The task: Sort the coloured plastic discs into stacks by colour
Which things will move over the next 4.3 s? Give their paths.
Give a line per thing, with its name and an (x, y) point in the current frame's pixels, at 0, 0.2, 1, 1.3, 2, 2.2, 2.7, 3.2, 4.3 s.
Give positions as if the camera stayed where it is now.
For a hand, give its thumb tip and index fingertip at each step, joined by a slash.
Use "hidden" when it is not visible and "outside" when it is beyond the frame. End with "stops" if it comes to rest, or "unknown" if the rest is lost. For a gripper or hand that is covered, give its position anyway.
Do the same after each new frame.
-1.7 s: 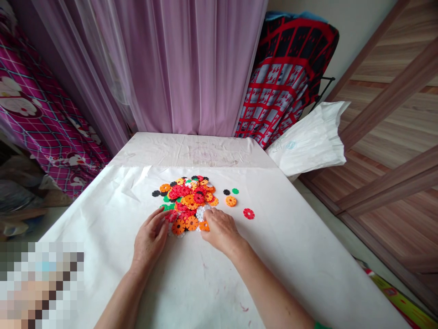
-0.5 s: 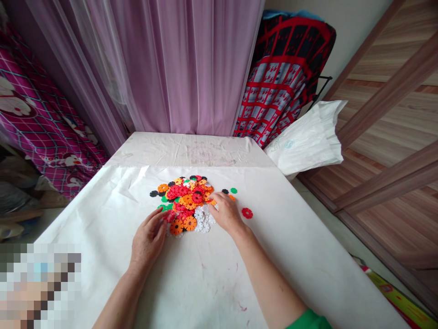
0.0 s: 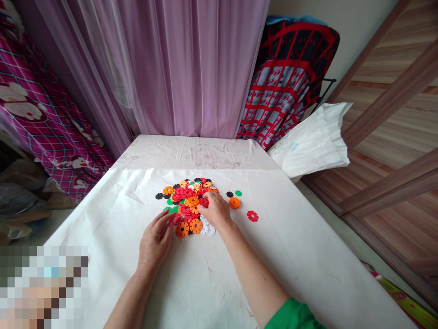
red plastic disc: (204, 202) (218, 203) (253, 214) stops
orange plastic disc: (192, 203) (192, 203) (192, 203) (192, 203) (192, 202) (192, 201) (234, 198) (235, 199) hidden
right hand: (200, 205)/(201, 198) (216, 207)/(216, 199) (251, 217)/(250, 212) (251, 216)/(250, 211) (190, 205)/(192, 201) (190, 205)/(191, 198) (230, 201)/(231, 192) (234, 203)/(234, 194) (210, 200)/(210, 198)

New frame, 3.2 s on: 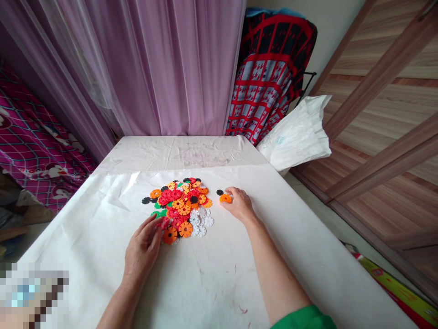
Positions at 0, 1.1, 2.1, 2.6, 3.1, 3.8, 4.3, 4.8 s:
black plastic disc: (194, 199) (194, 199) (221, 187) (219, 190) (215, 186) stops
right hand: (224, 202)/(225, 193) (200, 201)/(200, 198) (220, 191)/(221, 186) (220, 193)/(220, 190) (216, 189)/(214, 186) (215, 192)/(216, 187) (216, 183)/(213, 180) (221, 186)/(218, 184)

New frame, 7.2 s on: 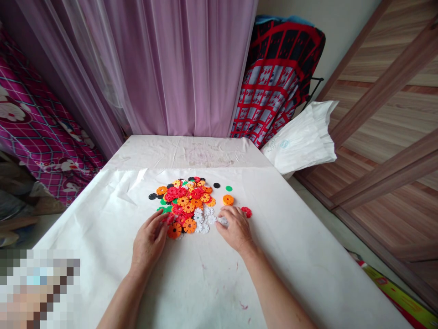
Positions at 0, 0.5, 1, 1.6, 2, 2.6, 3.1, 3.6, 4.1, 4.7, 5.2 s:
white plastic disc: (211, 219) (213, 219) (224, 217) (223, 219) (224, 218) hidden hidden hidden (222, 220) hidden hidden
white plastic disc: (198, 215) (198, 215) (198, 215) (198, 215) (198, 215) (198, 215) (199, 218) (203, 218) (232, 221) (225, 218) (224, 219)
right hand: (218, 221)/(218, 219) (214, 222)/(212, 218) (225, 221)/(224, 215) (225, 221)/(223, 216) (225, 221)/(223, 217) (198, 222)/(200, 216) (198, 222)/(198, 215) (202, 218)/(202, 215) (230, 220)/(227, 218) (226, 220)/(223, 219) (227, 221)/(224, 220)

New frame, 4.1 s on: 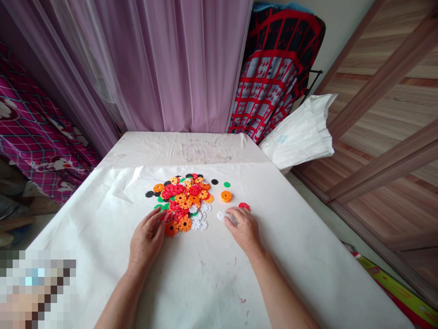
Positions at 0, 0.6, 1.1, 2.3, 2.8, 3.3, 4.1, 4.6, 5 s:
white plastic disc: (231, 217) (223, 214) (223, 215) hidden (221, 215) hidden hidden hidden hidden
white plastic disc: (204, 208) (204, 208) (204, 208) (205, 209) (231, 212) (222, 213) stops
right hand: (228, 216)/(226, 214) (224, 217)/(222, 215) (225, 217)/(222, 216) (205, 209)/(202, 207) (230, 213)/(229, 209) (224, 216)/(224, 213) (231, 212)/(227, 210) (232, 213)/(227, 211) (212, 211)/(208, 206)

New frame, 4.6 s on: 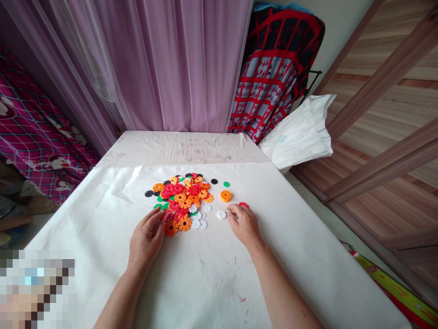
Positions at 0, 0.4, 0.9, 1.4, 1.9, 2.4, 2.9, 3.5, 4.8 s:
white plastic disc: (207, 208) (208, 208) (220, 207) (225, 212) (222, 214) (223, 212) hidden hidden hidden
white plastic disc: (193, 208) (193, 208) (193, 208) (193, 208) (193, 208) (193, 208) (194, 209) (222, 214) (222, 214)
right hand: (231, 212)/(227, 210) (211, 211)/(208, 205) (218, 207)/(217, 198) (227, 215)/(224, 205) (225, 216)/(222, 207) (221, 209)/(216, 208) (193, 211)/(192, 206) (230, 213)/(227, 203) (235, 216)/(228, 220)

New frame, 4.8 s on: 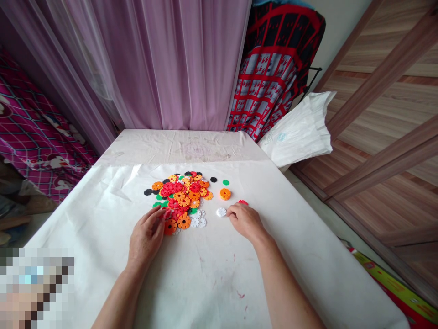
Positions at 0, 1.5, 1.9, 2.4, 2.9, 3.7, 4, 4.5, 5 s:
orange plastic disc: (183, 221) (224, 191) (225, 192) (225, 194) (225, 194) hidden hidden hidden hidden
orange plastic disc: (170, 227) (170, 227) (170, 227) (170, 227) (168, 229) (226, 190) stops
left hand: (162, 218)/(166, 211) (146, 216)/(151, 210) stops
right hand: (234, 214)/(227, 218) (223, 194)/(224, 190) (225, 195)/(226, 191) (182, 223)/(180, 220) (165, 237)/(167, 225) (226, 193)/(225, 189) (226, 194)/(225, 189) (227, 192)/(225, 186) (222, 194)/(219, 188)

